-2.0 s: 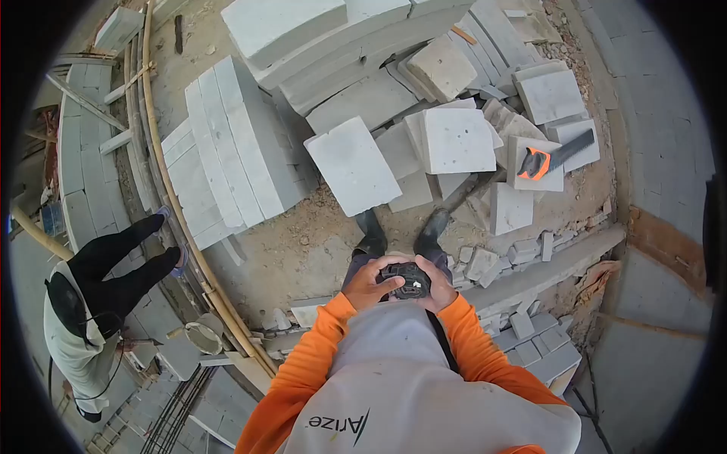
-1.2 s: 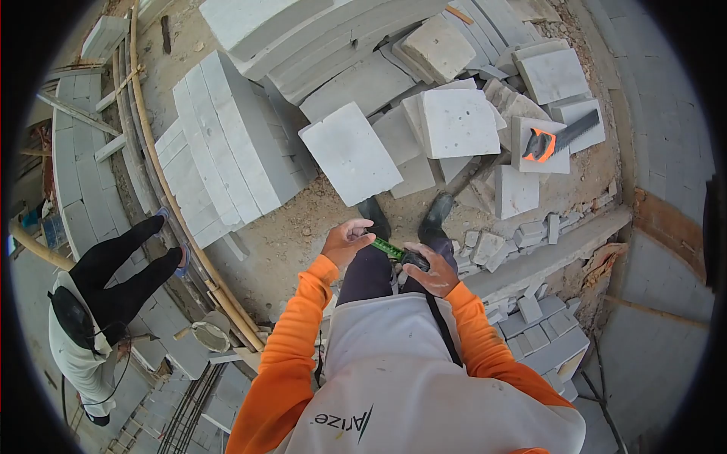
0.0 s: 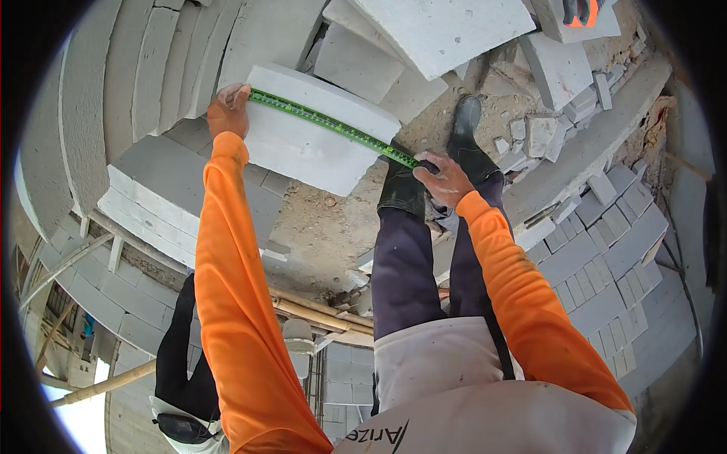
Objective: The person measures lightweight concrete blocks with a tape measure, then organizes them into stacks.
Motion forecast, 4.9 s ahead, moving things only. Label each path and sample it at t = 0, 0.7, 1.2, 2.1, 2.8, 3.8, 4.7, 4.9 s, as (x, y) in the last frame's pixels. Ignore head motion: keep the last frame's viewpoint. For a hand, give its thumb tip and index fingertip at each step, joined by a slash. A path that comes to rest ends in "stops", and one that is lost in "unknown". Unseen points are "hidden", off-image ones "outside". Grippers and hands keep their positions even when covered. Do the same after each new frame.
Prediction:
black tape measure with green blade: (426, 168) (426, 166) (413, 161) (379, 202) (384, 201) (434, 211) (571, 131) (581, 87)
left hand: (246, 86)/(242, 86) (248, 89)/(241, 90) (247, 89)/(242, 90) (228, 141)/(226, 140) (233, 141)/(229, 140) (385, 198)/(380, 194) (441, 89)/(416, 90) (436, 63)/(411, 74)
right hand: (417, 171)/(419, 158) (416, 171)/(417, 161) (405, 165)/(406, 156) (370, 209)/(376, 196) (374, 208)/(376, 192) (431, 225)/(431, 184) (569, 129)/(578, 120) (575, 86)/(590, 80)

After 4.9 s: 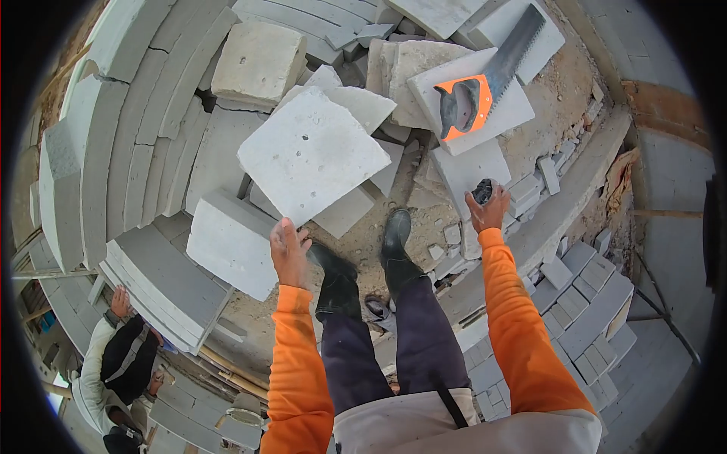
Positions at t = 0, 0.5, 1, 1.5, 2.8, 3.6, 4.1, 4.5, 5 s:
black tape measure with green blade: (484, 192) (491, 164) (495, 163) (495, 163) (495, 163) (495, 163) (495, 163) (495, 163) (490, 169)
large light gray concrete block: (234, 245) (234, 245) (234, 245) (231, 252) (265, 269) (298, 296) (294, 136) stops
left hand: (285, 220)/(286, 220) (287, 199)/(296, 207) (258, 304)/(280, 299) (235, 287)/(246, 278) (226, 285)/(231, 291) (238, 320)/(257, 304) (223, 203)/(248, 208) (229, 201)/(247, 201) (228, 200)/(240, 203)
right hand: (470, 195)/(490, 182) (484, 172)/(501, 156) (361, 224)/(362, 215) (265, 255)/(278, 237) (293, 258)/(304, 244) (342, 290)/(355, 260) (325, 82)/(354, 88) (459, 192)/(459, 188) (484, 184)/(502, 160)

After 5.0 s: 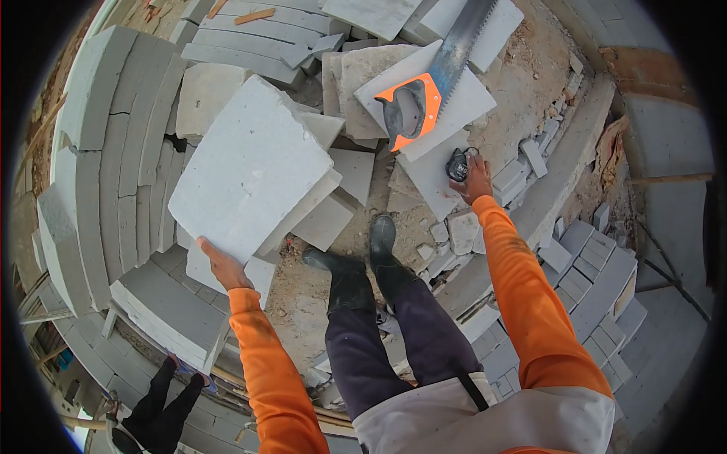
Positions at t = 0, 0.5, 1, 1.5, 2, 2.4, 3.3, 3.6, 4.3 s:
black tape measure with green blade: (459, 166) (316, 319) (307, 345) (279, 332) (160, 251) (159, 235) (162, 226) (164, 226) (167, 221)
left hand: (200, 241)/(215, 239) (308, 331)/(308, 304) (300, 360)/(297, 333) (275, 352)/(255, 310) (156, 249)/(160, 235) (158, 229)/(164, 219) (162, 219)/(164, 212) (163, 218)/(165, 212) (167, 216)/(168, 209)
right hand: (453, 183)/(469, 156) (315, 339)/(319, 313) (314, 339)/(312, 326) (280, 323)/(279, 311) (214, 122)/(228, 110) (216, 114)/(230, 99) (216, 104)/(230, 96) (226, 102)/(228, 91) (226, 106)/(215, 98)

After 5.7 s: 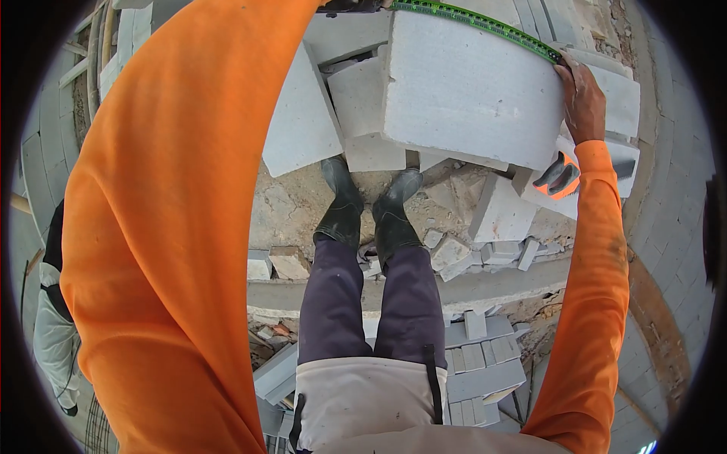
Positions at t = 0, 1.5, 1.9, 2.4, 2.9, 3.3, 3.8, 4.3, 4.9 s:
black tape measure with green blade: (358, 6) (357, 21) (355, 30) (355, 47) (351, 71) (349, 90) (346, 111) (355, 122) (356, 180)
left hand: (371, 1)/outside (375, 6)/(361, 7) (373, 14)/(361, 14) (359, 33)/(352, 30) (360, 55)/(351, 52) (379, 73)/(374, 67) (377, 89)/(374, 82) (375, 118)/(370, 113) (368, 188)/(363, 183)
right hand: (562, 67)/(563, 52) (563, 79)/(564, 64) (561, 85)/(562, 68) (559, 99)/(561, 81) (557, 119)/(559, 100) (554, 127)/(556, 109) (551, 142)/(554, 123) (546, 165)/(551, 146) (524, 206)/(527, 187)

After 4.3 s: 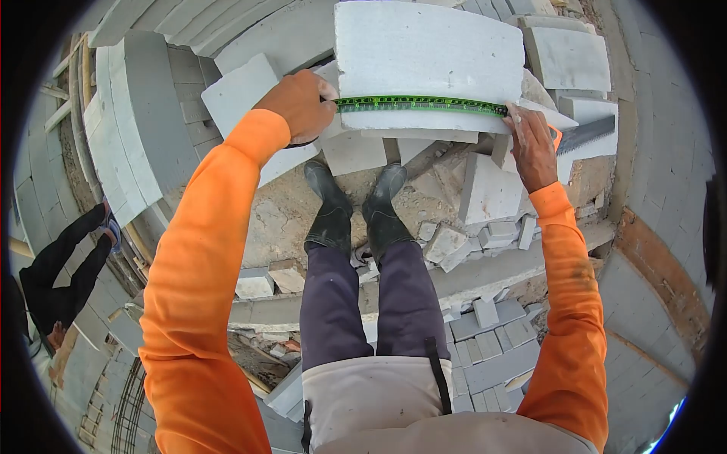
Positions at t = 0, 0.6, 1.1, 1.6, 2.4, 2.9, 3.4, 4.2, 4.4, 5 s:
black tape measure with green blade: (312, 116) (326, 173) (320, 202) (251, 123) (244, 131) stops
hand saw with orange handle: (571, 137) (571, 137) (571, 137) (571, 137) (594, 210) (584, 265) (589, 203) (585, 144) (589, 150) (590, 177)
left hand: (329, 107)/(326, 105) (336, 176)/(333, 174) (316, 213)/(306, 195) (267, 123)/(240, 106) (398, 65)/(347, 69) (307, 299)/(291, 293) unknown
right hand: (511, 123)/(510, 102) (499, 171)/(497, 150) (330, 214)/(328, 198) (522, 183)/(529, 180) (560, 238)/(551, 234) (550, 293)/(561, 271) unknown

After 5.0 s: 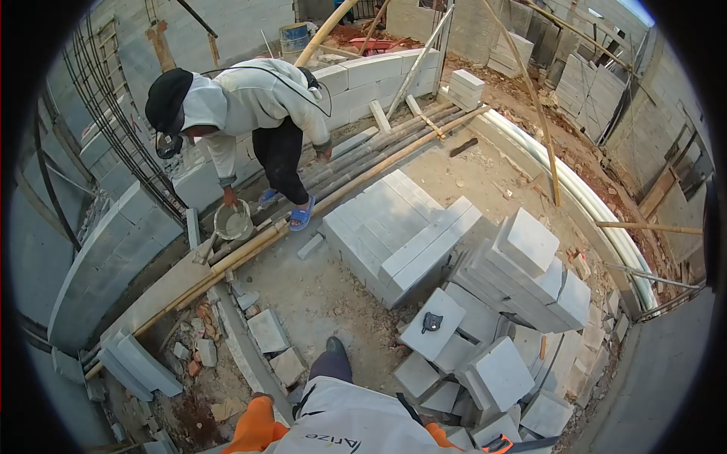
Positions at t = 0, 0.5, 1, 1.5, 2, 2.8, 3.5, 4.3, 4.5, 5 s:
hand saw with orange handle: (517, 445) hidden hidden hidden (475, 304) hidden hidden hidden hidden hidden
left hand: (275, 390)/(266, 392) (250, 331)/(249, 332) (244, 347)/(246, 355) (246, 261)/(248, 267) (232, 247)/(232, 251) (301, 145)/(296, 152) (348, 115)/(341, 119) (433, 91)/(430, 95) (437, 88)/(435, 91) (463, 79)/(464, 87)
right hand: (414, 410)/(416, 414) (417, 138)/(435, 124) (383, 331)/(385, 327) (398, 245)/(411, 246) (378, 235)/(393, 235) (402, 169)/(409, 175) (425, 148)/(426, 154) (490, 129)/(491, 132) (489, 100)/(493, 104) (472, 73)/(473, 77)

